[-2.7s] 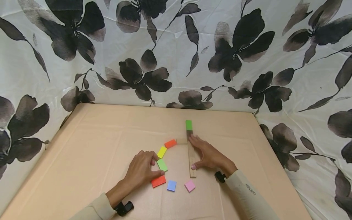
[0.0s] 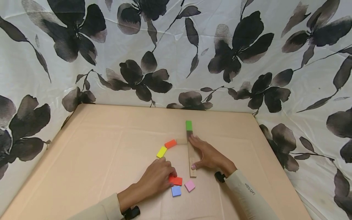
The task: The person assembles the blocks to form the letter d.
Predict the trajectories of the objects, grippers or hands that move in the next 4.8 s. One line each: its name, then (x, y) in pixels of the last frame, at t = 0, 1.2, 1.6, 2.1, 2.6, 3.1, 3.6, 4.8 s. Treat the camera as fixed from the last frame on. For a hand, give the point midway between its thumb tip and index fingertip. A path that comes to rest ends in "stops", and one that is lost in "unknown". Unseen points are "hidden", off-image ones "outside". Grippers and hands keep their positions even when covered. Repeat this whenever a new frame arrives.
red rectangular block: (175, 181) (174, 174) stops
left hand: (172, 182) (171, 175) (170, 175) (170, 175) (168, 173) (167, 173) (167, 173) (162, 156)

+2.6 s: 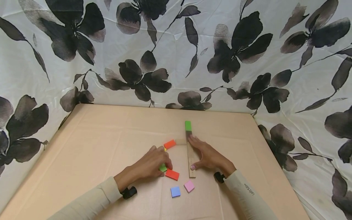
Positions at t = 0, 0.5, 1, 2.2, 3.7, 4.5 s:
left hand: (167, 174) (167, 174) (166, 174) (161, 157) (183, 180) (189, 187)

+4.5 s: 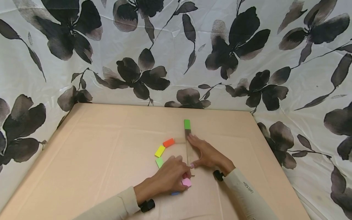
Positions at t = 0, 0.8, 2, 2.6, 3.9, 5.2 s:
pink square block: (186, 182) (184, 174) stops
left hand: (188, 185) (183, 174) (185, 174) (173, 175) (177, 172) (184, 176)

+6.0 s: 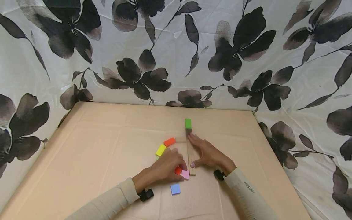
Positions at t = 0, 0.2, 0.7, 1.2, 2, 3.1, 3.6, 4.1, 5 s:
left hand: (185, 177) (183, 176) (179, 174) (178, 177) (164, 172) (169, 169) (170, 169) (164, 156) (169, 143)

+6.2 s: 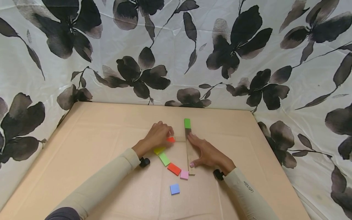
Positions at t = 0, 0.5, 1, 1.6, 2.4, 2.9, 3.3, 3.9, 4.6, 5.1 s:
left hand: (171, 139) (170, 141) (169, 141) (169, 141) (159, 147) (159, 148) (160, 157) (159, 159) (158, 160) (158, 152)

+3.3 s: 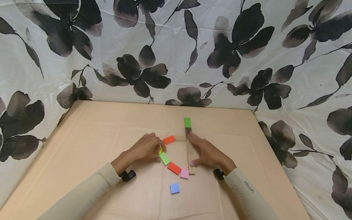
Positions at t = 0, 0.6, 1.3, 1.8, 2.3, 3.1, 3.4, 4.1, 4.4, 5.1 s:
left hand: (161, 156) (160, 158) (159, 158) (159, 151) (160, 150) (160, 150) (161, 145) (167, 140) (166, 140) (164, 142)

